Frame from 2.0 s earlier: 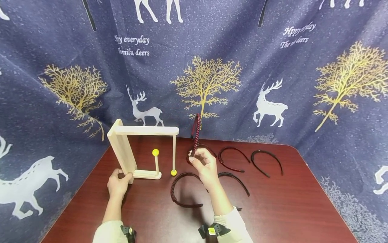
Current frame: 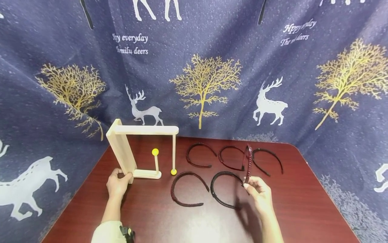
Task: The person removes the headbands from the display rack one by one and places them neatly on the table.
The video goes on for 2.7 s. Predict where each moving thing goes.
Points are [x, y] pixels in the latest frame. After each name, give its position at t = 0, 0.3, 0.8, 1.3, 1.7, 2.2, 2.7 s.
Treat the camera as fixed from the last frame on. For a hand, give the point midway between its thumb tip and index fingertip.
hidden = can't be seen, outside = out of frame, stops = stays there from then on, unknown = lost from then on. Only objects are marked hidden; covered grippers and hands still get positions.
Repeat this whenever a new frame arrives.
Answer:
dark red ridged headband: [249, 164] [259, 167] [268, 173] [275, 178] [273, 181] [271, 185] [271, 189]
right hand: [246, 184] [256, 186] [268, 192] [275, 196] [275, 199] [269, 205] [267, 206]

